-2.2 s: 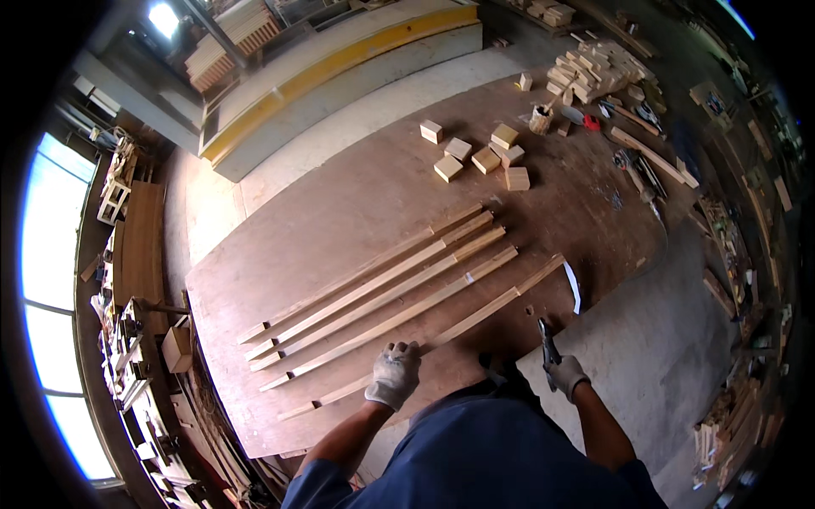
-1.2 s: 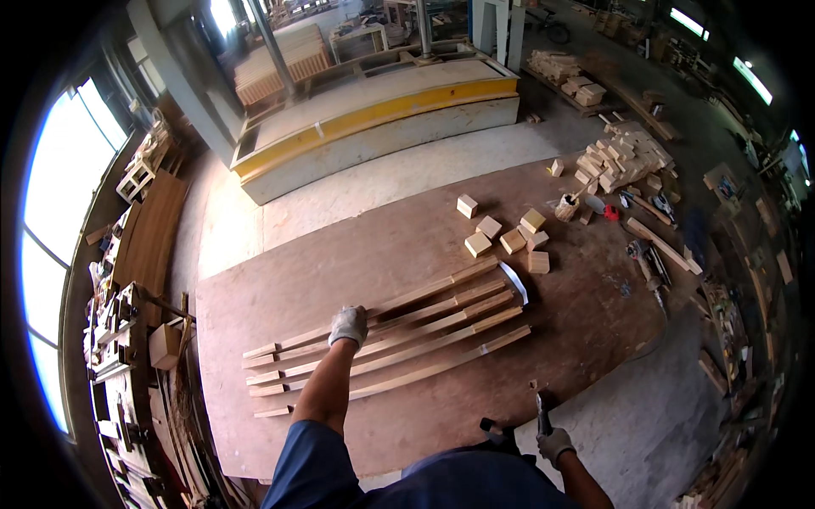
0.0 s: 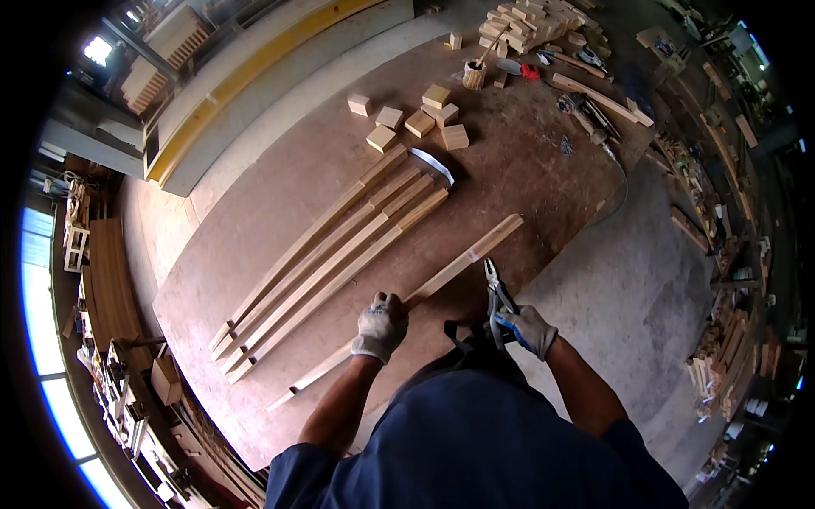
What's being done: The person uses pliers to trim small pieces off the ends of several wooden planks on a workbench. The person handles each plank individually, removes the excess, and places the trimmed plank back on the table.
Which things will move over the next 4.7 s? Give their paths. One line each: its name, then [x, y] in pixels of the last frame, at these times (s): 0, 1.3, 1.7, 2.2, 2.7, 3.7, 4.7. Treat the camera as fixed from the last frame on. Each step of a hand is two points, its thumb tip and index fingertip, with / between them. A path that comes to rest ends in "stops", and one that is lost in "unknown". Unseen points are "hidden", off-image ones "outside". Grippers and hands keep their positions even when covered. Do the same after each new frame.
pliers with blue handles: [497, 293] [488, 277] [489, 274] [478, 275] [488, 312] [522, 258] [506, 268]
long notched wooden plank: [396, 309] [426, 295] [426, 295] [417, 298] [384, 317] [380, 329] [390, 335]
left hand: [403, 312]/[398, 306] [431, 300]/[426, 284] [438, 301]/[428, 287] [427, 300]/[421, 290] [389, 325]/[386, 317] [401, 347]/[403, 331] [406, 356]/[408, 339]
right hand: [498, 314]/[494, 324] [479, 294]/[466, 306] [480, 295]/[476, 303] [468, 288]/[455, 299] [495, 332]/[503, 334] [514, 276]/[511, 281] [501, 285]/[512, 290]

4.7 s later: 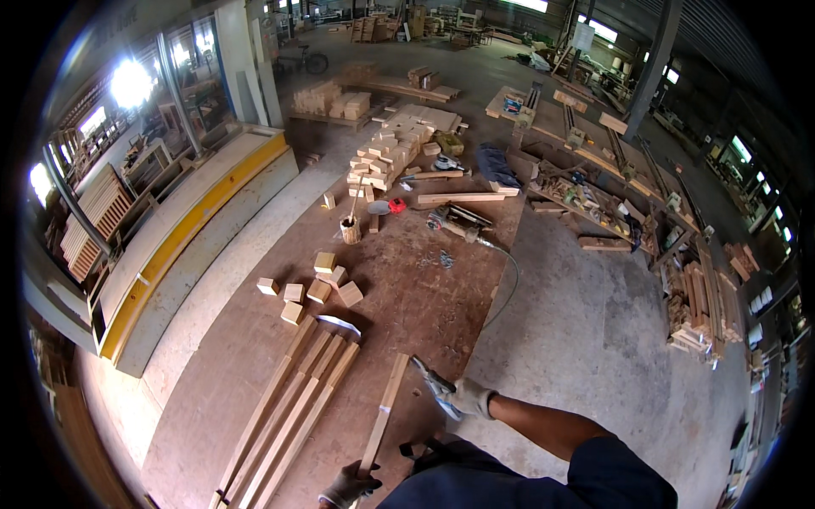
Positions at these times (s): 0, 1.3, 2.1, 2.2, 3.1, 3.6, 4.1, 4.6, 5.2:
pliers with blue handles: [436, 383] [436, 387] [454, 369] [454, 369] [453, 387] [442, 384] [446, 384] [457, 351] [439, 378]
left hand: [381, 483]/[378, 470] [384, 483]/[381, 469] [384, 488]/[380, 475] [384, 488]/[380, 476] [370, 491]/[366, 479] [378, 487]/[377, 471] [380, 466]/[388, 466] stops
right hand: [436, 399]/[450, 398] [438, 401]/[450, 404] [464, 386]/[469, 381] [464, 386]/[469, 380] [462, 404]/[473, 404] [445, 395]/[431, 411] [448, 406]/[449, 406] [454, 365]/[458, 374] [450, 391]/[461, 389]

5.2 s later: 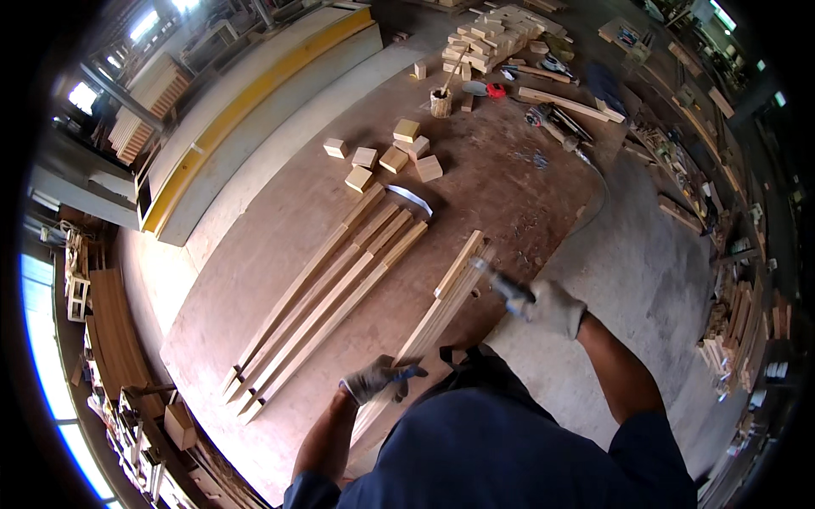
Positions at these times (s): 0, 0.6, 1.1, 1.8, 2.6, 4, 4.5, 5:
pliers with blue handles: [506, 285] [505, 291] [481, 323] [479, 325] [490, 331] [492, 315] [482, 315] [483, 316]
long notched wooden plank: [400, 366] [373, 327] [233, 290] [353, 376] [374, 349] [398, 344] [407, 346] [412, 342]
left hand: [417, 367]/[423, 372] [389, 334]/[389, 334] [164, 264]/[189, 230] [331, 373]/[349, 383] [389, 348]/[379, 335] [411, 339]/[408, 331] [422, 350]/[407, 349] [429, 348]/[413, 347]
right hand: [513, 303]/[524, 305] [504, 307]/[507, 316] [482, 341]/[486, 349] [475, 342]/[486, 355] [484, 348]/[491, 354] [485, 343]/[488, 345] [482, 342]/[480, 343] [481, 343]/[479, 344]

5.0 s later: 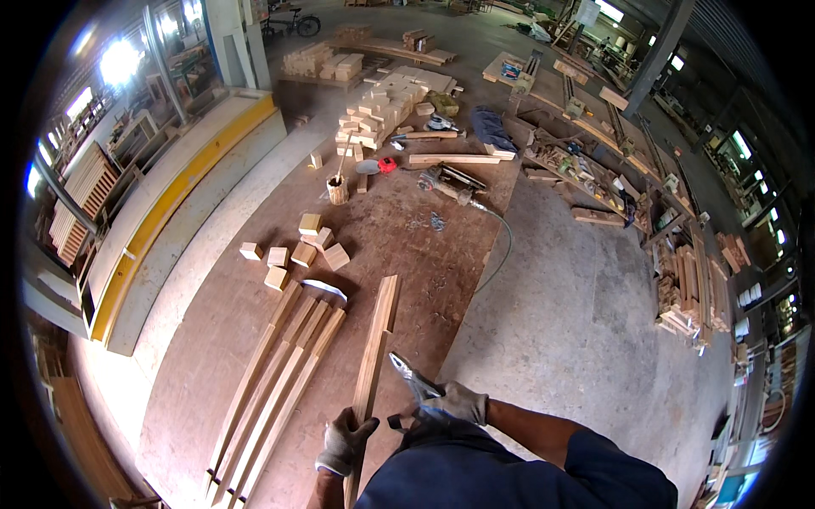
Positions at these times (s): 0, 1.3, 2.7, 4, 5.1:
pliers with blue handles: [416, 380] [415, 356] [402, 373] [401, 415] [441, 323]
long notched wooden plank: [359, 420] [365, 416] [351, 420] [353, 470] [348, 459]
left hand: [376, 421]/[362, 424] [386, 415]/[368, 414] [368, 428]/[349, 419] [365, 484]/[371, 467] [365, 473]/[364, 462]
right hand: [422, 404]/[421, 406] [418, 370]/[407, 374] [398, 389]/[392, 401] [440, 430]/[426, 433] [452, 345]/[456, 336]

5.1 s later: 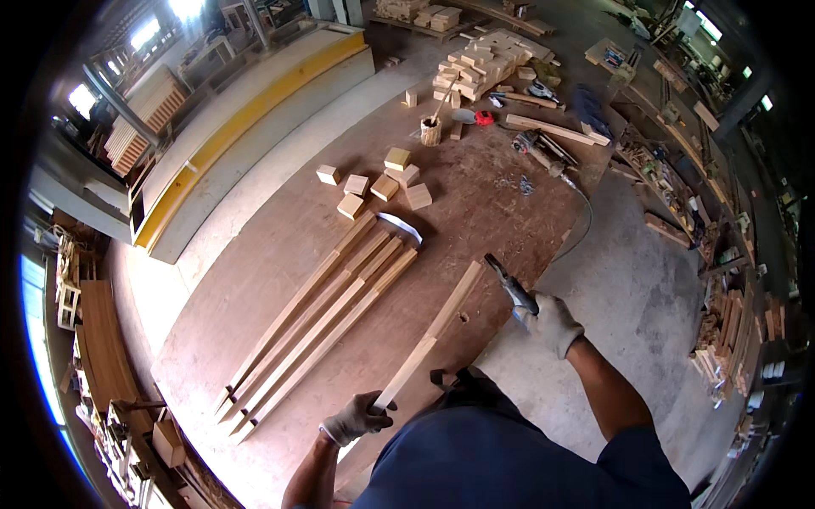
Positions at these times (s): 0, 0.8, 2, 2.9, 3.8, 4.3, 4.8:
pliers with blue handles: [512, 286] [504, 288] [488, 315] [457, 313] stops
long notched wooden plank: [379, 405] [377, 401] [355, 388] [363, 361] [362, 347] stops
left hand: [392, 422]/[394, 411] [387, 420]/[388, 409] [368, 393]/[358, 385] [368, 367]/[363, 354] [361, 355]/[358, 345] stops
right hand: [517, 311]/[522, 303] [519, 307]/[524, 292] [486, 335]/[474, 343] [457, 336]/[473, 317] stops

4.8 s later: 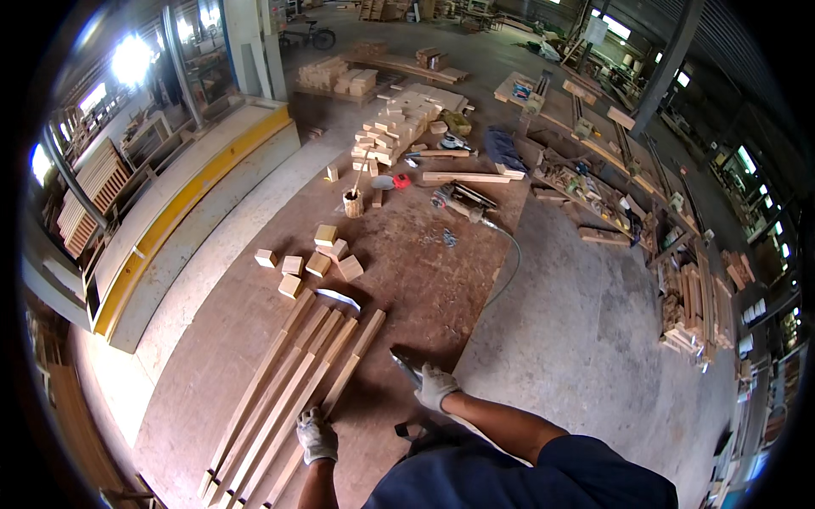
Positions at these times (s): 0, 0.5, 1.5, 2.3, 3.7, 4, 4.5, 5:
long notched wooden plank: [325, 410] [319, 425] [317, 430] [318, 428] [238, 397] [243, 393] [246, 388] [245, 394]
left hand: [326, 422]/[320, 411] [317, 437]/[314, 421] [298, 417]/[286, 413] [337, 425]/[322, 418] [236, 401]/[235, 395] [241, 401]/[240, 391] [254, 398]/[242, 379] [271, 398]/[255, 387]
right hand: [417, 390]/[427, 367] [424, 390]/[435, 363] stops

